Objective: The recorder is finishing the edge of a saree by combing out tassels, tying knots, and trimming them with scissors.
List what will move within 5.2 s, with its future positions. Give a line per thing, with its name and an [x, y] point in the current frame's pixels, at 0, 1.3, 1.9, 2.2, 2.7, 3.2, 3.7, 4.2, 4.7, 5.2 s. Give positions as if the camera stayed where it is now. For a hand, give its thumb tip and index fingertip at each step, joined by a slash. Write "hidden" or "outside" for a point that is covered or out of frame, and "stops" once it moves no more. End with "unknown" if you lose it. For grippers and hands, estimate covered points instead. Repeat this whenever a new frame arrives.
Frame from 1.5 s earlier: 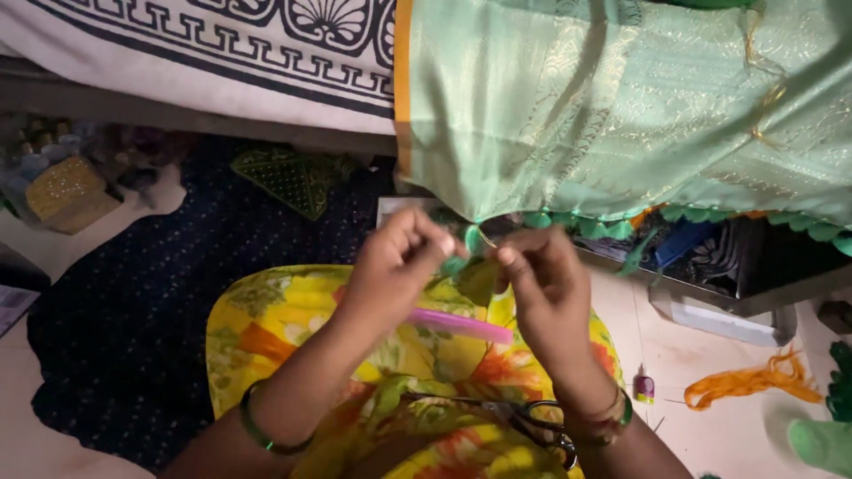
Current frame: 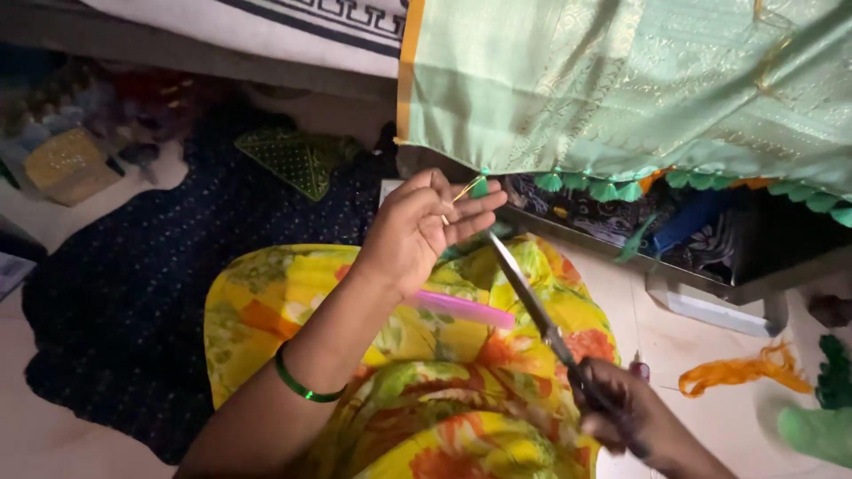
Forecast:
black-handled scissors: [556, 343] [597, 240] [565, 213] [569, 233] [510, 407] [497, 404] stops
pink comb: [459, 309] [459, 309] [459, 309] [459, 309] [459, 309] [459, 309] [459, 309] [459, 309] [454, 286] [538, 278]
mint green saree with tassels: [612, 93] [633, 70] [643, 73] [579, 120] stops
green silk thread bundle: [477, 193] [475, 206] [476, 211] [460, 214] [440, 233] [450, 244] [437, 256] [424, 268] [411, 281] [459, 272]
left hand: [445, 203]/[439, 207] [476, 192]/[488, 201] [477, 197]/[488, 202] [463, 195]/[473, 202] [428, 209]/[439, 210] [426, 233]/[439, 232] [464, 317]/[465, 280] [461, 301]/[461, 284] [413, 268]/[421, 259] [465, 260]/[467, 258]
right hand: [571, 427]/[587, 408] [599, 306]/[633, 272] [558, 284]/[594, 232] [570, 295]/[609, 266] [544, 441]/[524, 424] [489, 278]/[479, 270] [471, 295]/[468, 284] [483, 302]/[486, 290] [473, 316]/[467, 285] [577, 336]/[575, 315]

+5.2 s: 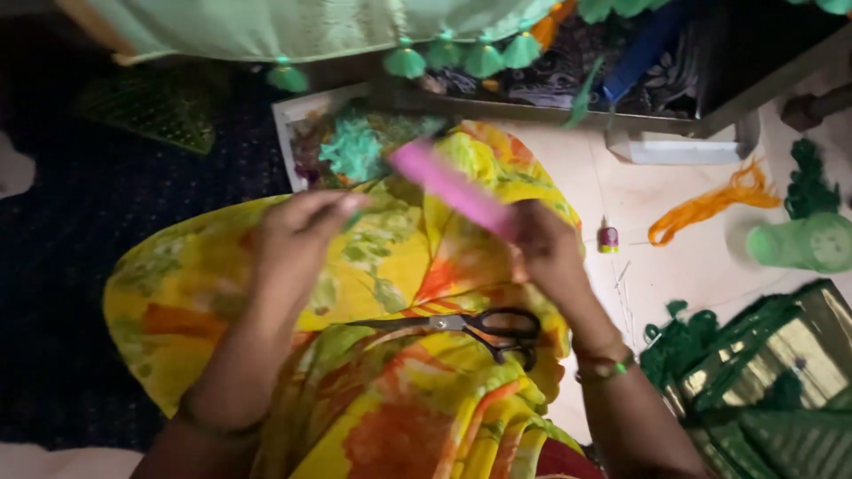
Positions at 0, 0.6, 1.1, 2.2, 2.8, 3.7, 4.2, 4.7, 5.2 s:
pink comb: [459, 190] [544, 245] [596, 203] outside stops
mint green saree with tassels: [346, 24] [346, 24] [346, 24] [346, 24] outside outside outside outside outside
green silk thread bundle: [351, 218] [532, 236] [520, 234] [408, 207] [278, 192] [237, 189] [254, 187] [240, 191] [254, 186]
thin metal needle: hidden [535, 249] [519, 241] hidden hidden [246, 98] [250, 97] [255, 96] [259, 95]
left hand: [353, 203]/[359, 197] [522, 256]/[524, 254] [504, 250]/[504, 250] [372, 229]/[373, 220] [193, 134]/[212, 119] [187, 93]/[236, 155] [146, 89]/[200, 134] [148, 90]/[211, 143] [237, 124]/[270, 161]
right hand: [513, 244]/[508, 220] [566, 286]/[576, 268] [579, 265]/[591, 257] [471, 173]/[467, 172] [303, 155]/[297, 149] [255, 154]/[251, 150] [272, 159]/[266, 150] [259, 160]/[253, 146] [261, 106]/[244, 121]

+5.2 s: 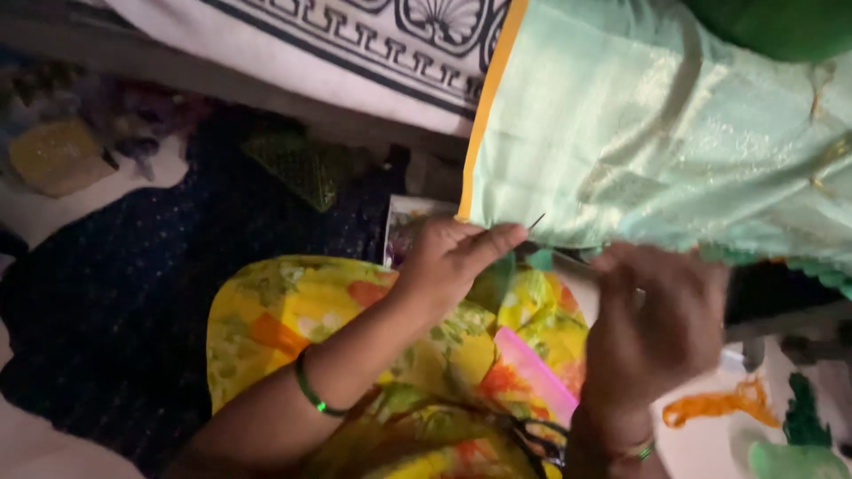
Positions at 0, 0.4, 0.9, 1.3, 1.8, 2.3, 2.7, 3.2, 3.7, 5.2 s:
pink comb: [538, 374] [538, 374] [538, 374] [538, 374] [538, 374] [538, 374] [538, 374] hidden hidden [651, 311]
mint green saree with tassels: [659, 133] [654, 133] [678, 138] [682, 127] [663, 123] [666, 126] [667, 137] [651, 140] [640, 158] [697, 167]
green silk thread bundle: [495, 277] [492, 266] [516, 264] [521, 260] [537, 232] [530, 231] [519, 258] [494, 254] hidden hidden
thin metal needle: [535, 222] [546, 225] [562, 228] [580, 219] [606, 207] [632, 197] hidden hidden hidden hidden
left hand: [515, 236]/[509, 262] [515, 224]/[520, 238] [521, 236]/[539, 234] [522, 228]/[538, 241] [523, 206]/[540, 200] [518, 214]/[533, 215] [508, 243]/[518, 230] [488, 253]/[502, 258] [511, 244]/[520, 232] [527, 240]/[523, 233]
right hand: [612, 256]/[610, 265] [544, 228]/[552, 233] [578, 216]/[583, 220] [601, 218]/[614, 223] [608, 202]/[617, 197] [635, 190]/[647, 195] [582, 323]/[566, 297] [548, 249]/[515, 238] [511, 269]/[504, 263] [596, 305]/[583, 281]

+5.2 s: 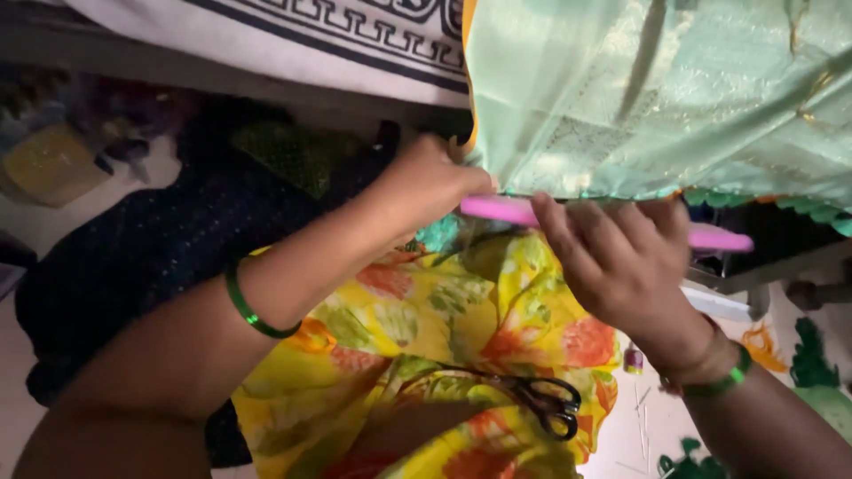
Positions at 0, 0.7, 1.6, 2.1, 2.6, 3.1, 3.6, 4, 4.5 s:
pink comb: [599, 224] [546, 290] [470, 348] stops
mint green saree with tassels: [652, 96] [643, 99] [642, 90] [653, 94] [648, 91] [652, 99] [647, 112] [632, 101] [605, 106]
green silk thread bundle: hidden [475, 208] [490, 204] [482, 216] hidden hidden hidden hidden [479, 228]
gold thread strand: hidden hidden hidden [818, 96] [826, 75] [781, 109] [810, 129] hidden hidden
left hand: [490, 186]/[488, 182] [491, 186]/[491, 178] [501, 209]/[485, 188] [483, 207]/[486, 216] [484, 204]/[482, 202] [490, 212]/[491, 208] [491, 216]/[491, 217] [490, 222]/[490, 228] [474, 213]/[487, 221]
right hand: [559, 240]/[541, 213] [512, 313]/[494, 284] [503, 214]/[488, 217] [709, 226]/[691, 210] outside/[846, 90] outside [828, 134]/[835, 142] [512, 264]/[507, 243] [504, 291]/[500, 284]

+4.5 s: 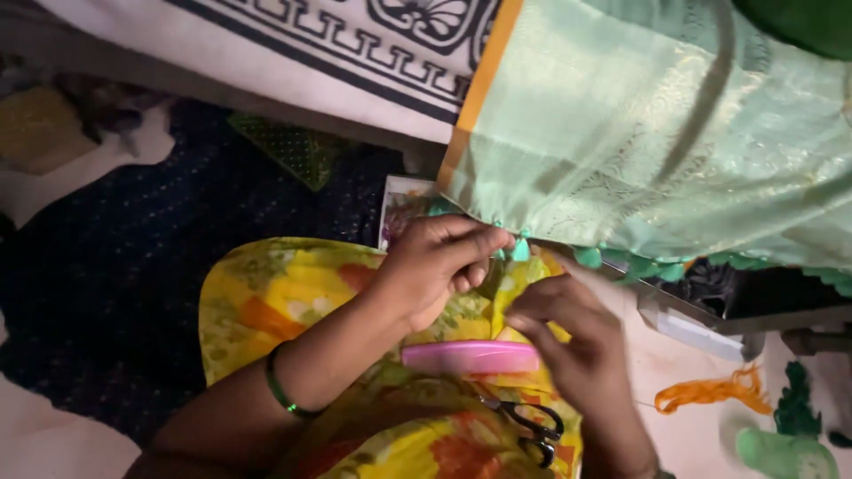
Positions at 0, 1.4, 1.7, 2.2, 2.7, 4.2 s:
mint green saree with tassels: [652, 140] [615, 152] [618, 145] [647, 144] [656, 131] [612, 149]
gold thread strand: hidden [481, 308] [471, 296] [516, 261] hidden [494, 275]
left hand: [494, 237]/[507, 245] [483, 232]/[498, 239] [486, 234]/[497, 236] [484, 245]/[481, 250] [478, 238]/[482, 236] [462, 214]/[467, 219]
right hand: [518, 322]/[515, 316] [517, 360]/[519, 302] [497, 345]/[501, 284] [516, 315]/[504, 287] [501, 259]/[491, 242] [525, 290]/[530, 281]

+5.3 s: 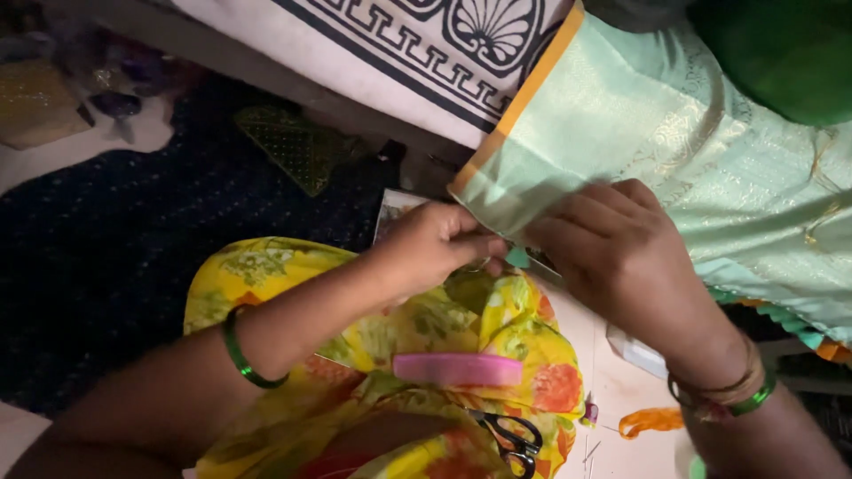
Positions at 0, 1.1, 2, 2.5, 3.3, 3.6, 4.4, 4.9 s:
mint green saree with tassels: [672, 166] [682, 164] [695, 158] [687, 168] [675, 150] [670, 150] [666, 152] [661, 153]
green silk thread bundle: hidden hidden [478, 229] [494, 242] stops
gold thread strand: hidden hidden hidden [506, 246] hidden hidden [496, 215] [491, 218]
left hand: [502, 247]/[510, 248] [501, 246]/[503, 244] [485, 232]/[492, 224] [494, 234]/[493, 226] [493, 237]/[490, 228] [495, 243]/[483, 236] [481, 214]/[476, 205] [479, 213]/[469, 214]
right hand: [542, 264]/[534, 240] [520, 256]/[517, 233] [525, 198]/[523, 172] [541, 274]/[520, 258] [514, 227]/[519, 227] [519, 228]/[514, 234] stops

